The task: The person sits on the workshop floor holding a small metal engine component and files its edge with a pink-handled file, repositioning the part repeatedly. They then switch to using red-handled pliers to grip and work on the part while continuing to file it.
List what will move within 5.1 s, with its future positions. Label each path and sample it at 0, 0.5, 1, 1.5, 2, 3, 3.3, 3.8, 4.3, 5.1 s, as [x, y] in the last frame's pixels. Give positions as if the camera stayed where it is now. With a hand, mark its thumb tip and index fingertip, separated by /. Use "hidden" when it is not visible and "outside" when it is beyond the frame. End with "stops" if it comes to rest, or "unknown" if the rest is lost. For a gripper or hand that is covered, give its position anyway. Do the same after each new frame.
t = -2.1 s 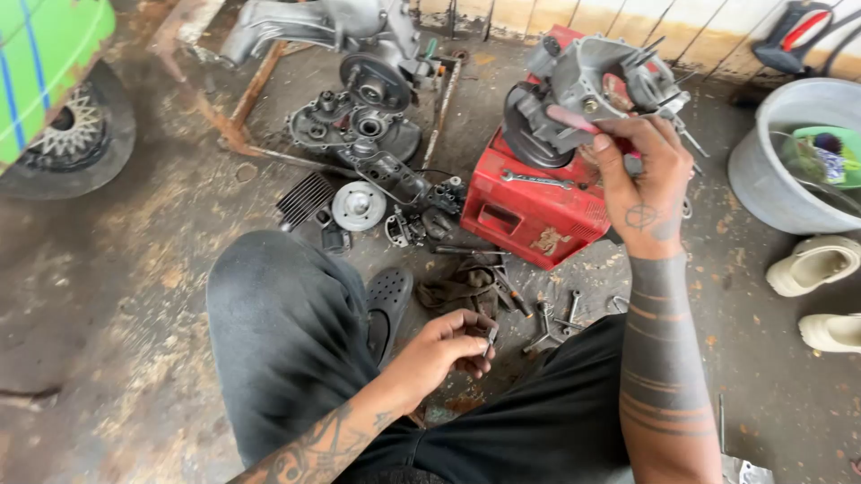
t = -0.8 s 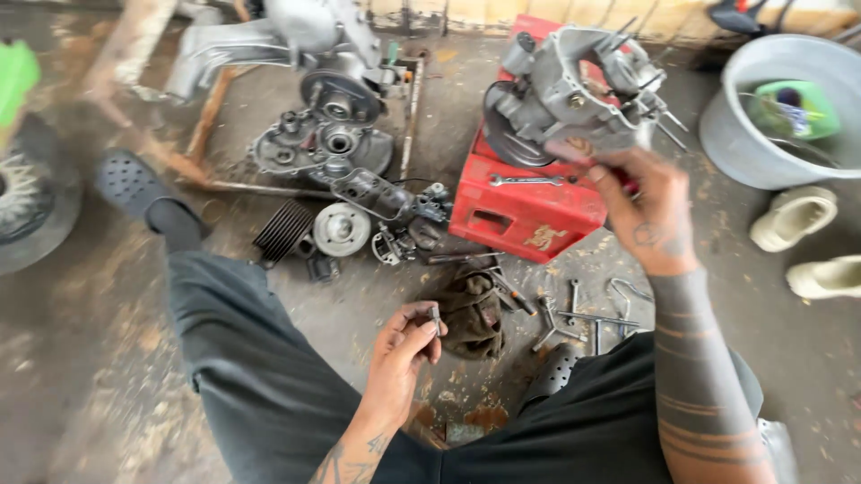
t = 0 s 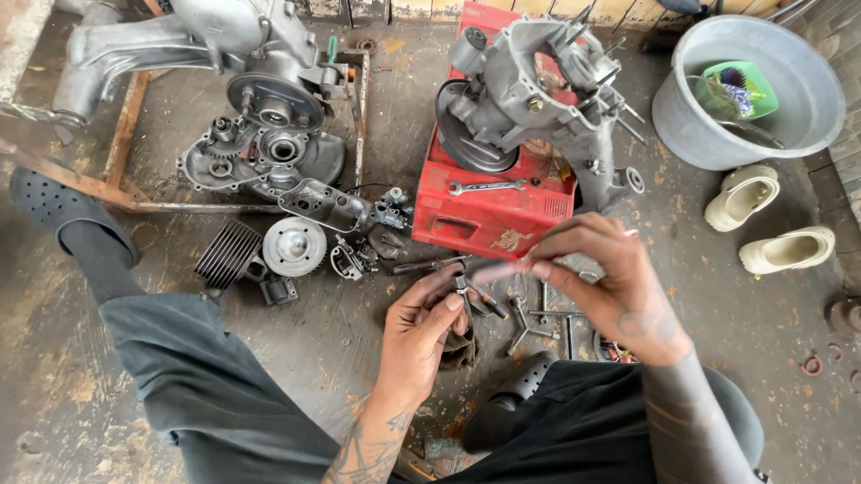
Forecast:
pink-handled brush-like filing tool: [525, 265] [550, 278] [587, 255] [554, 284] [556, 295] [556, 289] [558, 289] [551, 294] [569, 267] [572, 252]
small metal engine component: [460, 286] [493, 286] [501, 293] [495, 294] [495, 301] [497, 300] stops
left hand: [456, 305]/[459, 267] [498, 312]/[498, 278] [506, 312]/[502, 271] [497, 318]/[497, 281] [494, 323]/[492, 291] [498, 323]/[490, 289] [495, 324]/[490, 291] [490, 321]/[485, 289] [491, 320]/[489, 287] [501, 316]/[496, 281]
right hand: [533, 277]/[534, 261] [558, 291]/[555, 274] [589, 269]/[591, 249] [562, 296]/[560, 282] [563, 307]/[564, 294] [564, 300]/[561, 286] [566, 298]/[563, 289] [558, 303]/[562, 289] [574, 278]/[575, 263] [581, 263]/[582, 252]

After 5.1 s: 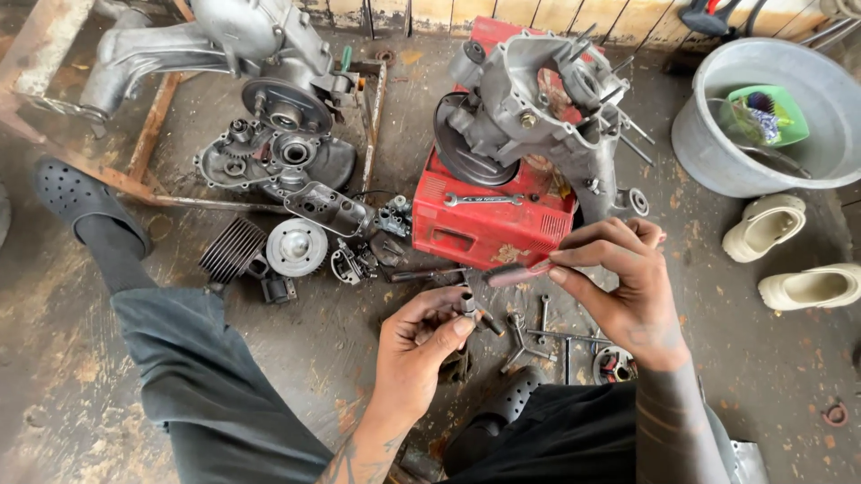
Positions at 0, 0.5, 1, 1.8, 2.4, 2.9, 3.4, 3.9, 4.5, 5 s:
pink-handled brush-like filing tool: [541, 269] [514, 303] [519, 312] [544, 272] [536, 280] [509, 316] [507, 289] [515, 292] [528, 282] [525, 292]
right hand: [550, 281]/[551, 269] [521, 313]/[524, 299] [524, 321]/[527, 307] [550, 282]/[553, 270] [543, 291]/[547, 277] [515, 324]/[521, 313] [516, 294]/[526, 284] [522, 302]/[526, 286] [532, 296]/[537, 280] [533, 306]/[531, 288]

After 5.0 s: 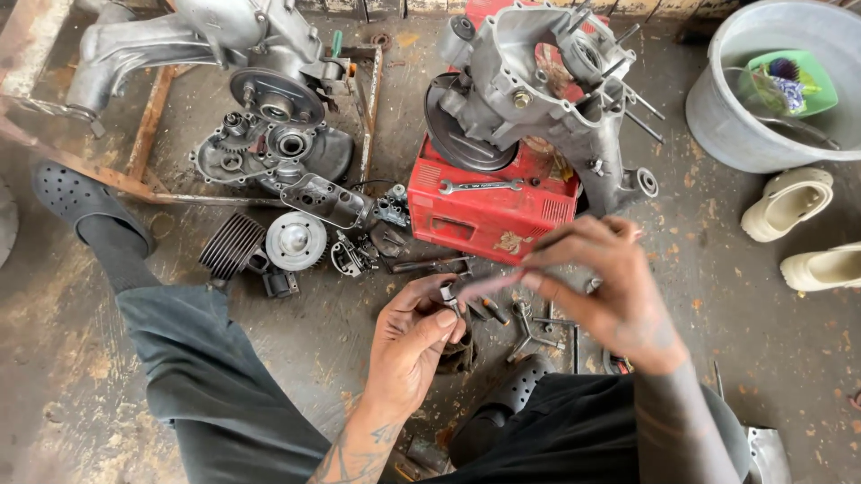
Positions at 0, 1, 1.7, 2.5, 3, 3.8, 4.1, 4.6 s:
pink-handled brush-like filing tool: [514, 277] [523, 266] [500, 292] [502, 289] [511, 282] [532, 250] [517, 268] [514, 301]
small metal engine component: [449, 297] [448, 305] [450, 296] [453, 294] [456, 297] [458, 301] [461, 302] [467, 310]
left hand: [449, 320]/[451, 277] [448, 329]/[451, 292] [448, 321]/[452, 282] [455, 320]/[460, 281] [458, 323]/[459, 281] [458, 325]/[460, 283] [465, 327]/[464, 288] [464, 325]/[468, 300]
right hand: [523, 292]/[521, 273] [531, 275]/[534, 262] [508, 305]/[507, 293] [513, 300]/[510, 286] [520, 292]/[520, 280] [542, 262]/[545, 248] [525, 279]/[526, 271] [525, 313]/[525, 300]

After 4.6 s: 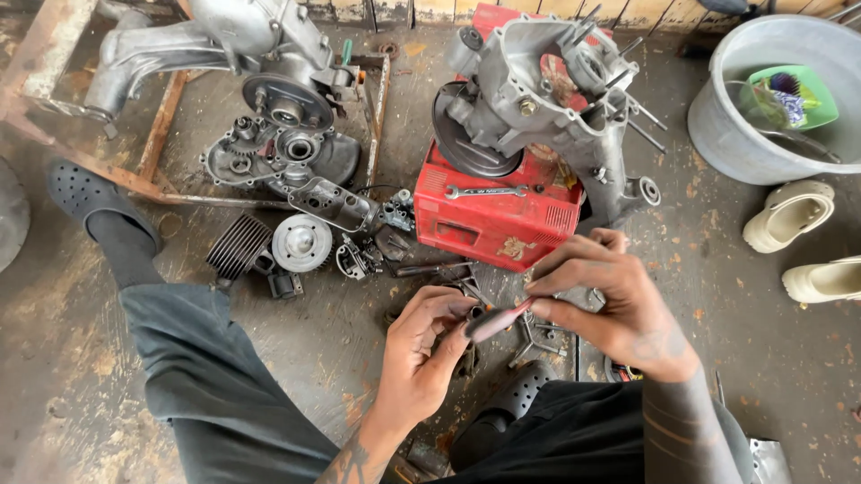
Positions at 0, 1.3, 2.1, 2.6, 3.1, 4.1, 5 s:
pink-handled brush-like filing tool: [521, 308] [530, 313] [510, 319] [562, 234] [611, 153] [572, 137] [552, 147]
small metal engine component: [474, 316] [475, 321] [437, 343] [479, 239] [543, 184] [517, 142] [512, 164]
left hand: [470, 331]/[475, 306] [474, 347]/[470, 312] [431, 363]/[429, 323] [456, 260]/[460, 208] [528, 191]/[527, 149] [503, 147]/[505, 130] [502, 160]/[512, 143]
right hand: [531, 319]/[531, 307] [545, 320]/[547, 307] [518, 333]/[520, 317] [559, 247]/[559, 235] [596, 175]/[570, 166] [591, 151]/[557, 158] [553, 155]/[558, 151]

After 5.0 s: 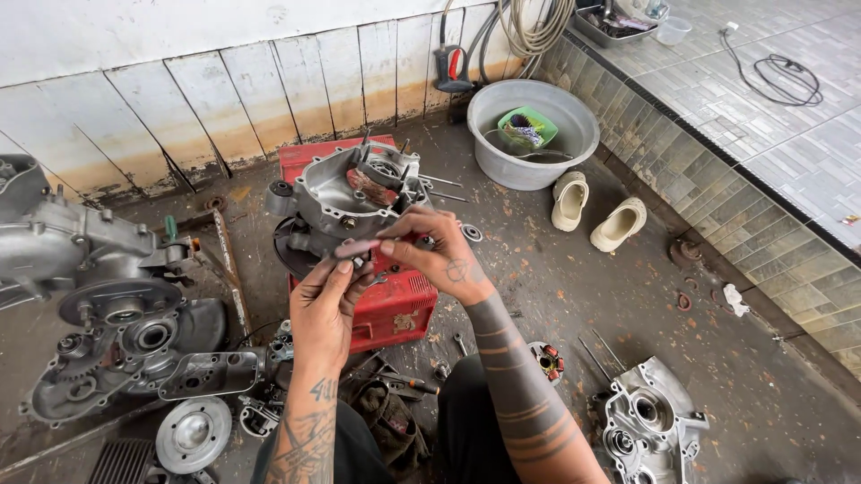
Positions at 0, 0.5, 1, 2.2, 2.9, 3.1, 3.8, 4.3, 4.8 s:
pink-handled brush-like filing tool: [375, 243] [389, 252] [417, 255] [419, 241] [417, 247] [421, 239] [412, 254] [416, 250] [422, 241]
small metal engine component: [358, 263] [358, 249] [389, 249] [396, 263] stops
left hand: [348, 265]/[350, 249] [353, 265]/[356, 248] [387, 261]/[388, 249] [380, 265]/[383, 252] stops
right hand: [378, 249]/[382, 243] [392, 257]/[395, 249] [418, 258]/[420, 248] [420, 244]/[423, 237] [417, 250]/[419, 242] [421, 248]/[425, 241] [414, 258]/[418, 250] [417, 254]/[420, 246] [420, 247]/[423, 240]

